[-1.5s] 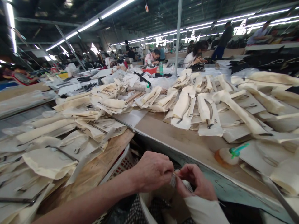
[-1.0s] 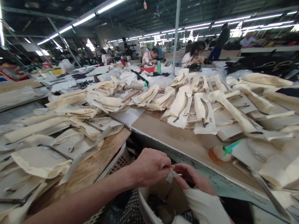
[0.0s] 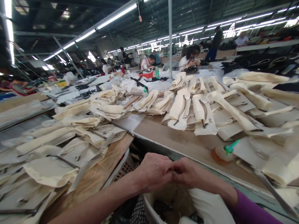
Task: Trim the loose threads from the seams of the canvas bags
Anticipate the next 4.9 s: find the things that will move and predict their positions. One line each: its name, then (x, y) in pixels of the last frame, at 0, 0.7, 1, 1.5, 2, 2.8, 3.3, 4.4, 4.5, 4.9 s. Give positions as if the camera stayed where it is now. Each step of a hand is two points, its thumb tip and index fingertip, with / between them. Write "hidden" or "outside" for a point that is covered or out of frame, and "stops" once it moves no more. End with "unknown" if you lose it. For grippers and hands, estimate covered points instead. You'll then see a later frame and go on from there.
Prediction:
cream canvas bag: (180, 204) (170, 200) (170, 199) (172, 198) (171, 200) (171, 196) (170, 197) (167, 196) (168, 196) (171, 196)
left hand: (169, 172)/(168, 176) (158, 175)/(158, 175) (158, 173)/(159, 176) (160, 175)/(162, 178) (159, 175)/(161, 178) (158, 173)/(160, 176) (159, 173)/(161, 175) (164, 174)/(163, 170) (166, 174)/(166, 171) (163, 173)/(168, 173)
right hand: (170, 181)/(173, 186) (165, 176)/(173, 185) (167, 175)/(164, 178) (168, 174)/(168, 172) (171, 173)/(164, 176) (170, 172)/(169, 176) (171, 173)/(169, 177) (167, 170)/(175, 169) (167, 170)/(175, 168) (169, 174)/(169, 171)

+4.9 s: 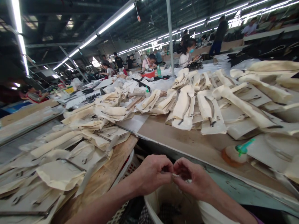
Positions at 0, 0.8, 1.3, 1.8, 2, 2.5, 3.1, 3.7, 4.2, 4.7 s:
cream canvas bag: (178, 203) (173, 201) (175, 202) (172, 202) (171, 200) (168, 198) (167, 199) (167, 201) stops
left hand: (169, 177)/(173, 178) (159, 183)/(162, 181) (157, 179)/(154, 188) (155, 178)/(154, 186) (154, 178)/(152, 186) (152, 177)/(150, 184) (151, 180)/(152, 181) (154, 176)/(156, 178) (151, 176)/(154, 180) (149, 177)/(152, 182)
right hand: (175, 178)/(175, 175) (170, 177)/(170, 187) (169, 177)/(165, 183) (168, 180)/(165, 179) (165, 179)/(160, 177) (162, 173)/(160, 177) (160, 175)/(161, 179) (165, 174)/(165, 180) (164, 176)/(164, 181) (160, 176)/(157, 181)

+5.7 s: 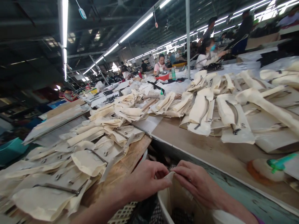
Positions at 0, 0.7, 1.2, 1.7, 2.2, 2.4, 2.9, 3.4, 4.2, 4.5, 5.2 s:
cream canvas bag: (186, 203) (187, 202) (188, 209) (200, 211) (202, 203) (201, 206) (191, 210) (178, 219) (179, 206) stops
left hand: (171, 180)/(169, 183) (167, 173)/(163, 183) (164, 179)/(158, 190) (170, 175)/(163, 186) (176, 169)/(172, 177) (189, 176)/(193, 175) (180, 183)/(177, 188) (172, 188)/(173, 193) (179, 184)/(178, 181) (178, 185)/(178, 185) (183, 184)/(179, 183)
right hand: (175, 175)/(173, 182) (172, 171)/(179, 185) (171, 174)/(178, 189) (197, 198)/(212, 209) (196, 183)/(209, 198) (195, 183)/(206, 199) (221, 196)/(212, 199) (195, 202)/(191, 199) (191, 186)/(187, 191) (190, 188)/(187, 193) (189, 184)/(187, 195)

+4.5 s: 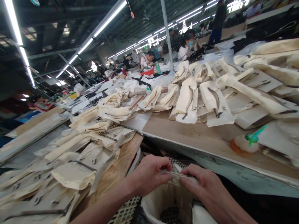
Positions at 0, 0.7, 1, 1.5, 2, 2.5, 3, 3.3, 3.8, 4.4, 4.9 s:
cream canvas bag: (172, 200) (173, 200) (172, 199) (175, 198) (173, 201) (170, 200) (173, 198) (174, 201) (176, 203) (177, 203) (179, 205)
left hand: (170, 178)/(170, 178) (175, 176)/(171, 175) (173, 175)/(174, 177) (175, 177)/(175, 177) (175, 181)/(174, 179) (172, 178)/(171, 176) (176, 177)/(174, 174) (176, 180)/(175, 179) (178, 180)/(177, 180) (179, 180)/(179, 181) (181, 181)/(181, 182)
right hand: (182, 178)/(180, 183) (180, 175)/(180, 185) (180, 173)/(181, 187) (181, 174)/(183, 189) (177, 180)/(178, 184) (177, 176)/(173, 179) (178, 174)/(176, 180) (184, 180)/(182, 181) (195, 182)/(193, 184) (196, 177)/(192, 182) (197, 183)/(193, 188)

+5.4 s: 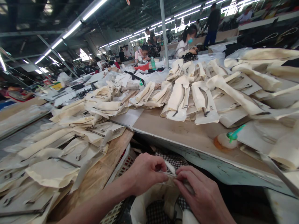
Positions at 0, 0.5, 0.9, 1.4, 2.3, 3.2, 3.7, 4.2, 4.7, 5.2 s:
cream canvas bag: (162, 201) (160, 201) (159, 202) (157, 200) (160, 197) (162, 194) (163, 194) (161, 200) (163, 198) (165, 197)
left hand: (167, 179)/(165, 179) (166, 178)/(166, 180) (165, 180)/(164, 180) (165, 179)/(166, 181) (166, 177)/(165, 177) (167, 177)/(167, 176) (166, 176)/(167, 171) (166, 177)/(168, 177) (167, 179)/(166, 178) (165, 175)/(166, 175)
right hand: (181, 179)/(178, 182) (179, 177)/(176, 181) (177, 182)/(177, 190) (173, 180)/(176, 187) (174, 181)/(170, 173) (171, 175)/(166, 178) (172, 172)/(166, 173) (171, 176)/(164, 176) (172, 174)/(167, 178) (174, 173)/(170, 178)

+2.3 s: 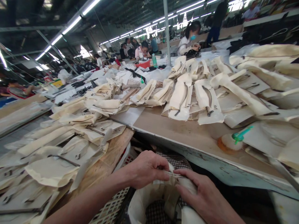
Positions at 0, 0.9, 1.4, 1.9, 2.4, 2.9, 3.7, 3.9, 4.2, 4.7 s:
cream canvas bag: (162, 200) (164, 198) (165, 198) (162, 204) (164, 202) (167, 202) (168, 197) (169, 194) (167, 197) (168, 202)
left hand: (168, 179)/(166, 180) (169, 180)/(169, 179) (168, 178)/(169, 173) (168, 180)/(170, 179) (169, 182)/(167, 181) (167, 178)/(168, 177) (169, 171)/(170, 170) (163, 170)/(168, 169) (160, 172)/(163, 175) (166, 175)/(166, 173)
right hand: (177, 184)/(172, 175) (173, 177)/(168, 181) (175, 175)/(168, 176) (173, 179)/(166, 179) (174, 177)/(169, 180) (176, 175)/(172, 180) (178, 167)/(175, 172) (180, 167)/(175, 170) (172, 176)/(171, 180) (172, 178)/(176, 192)

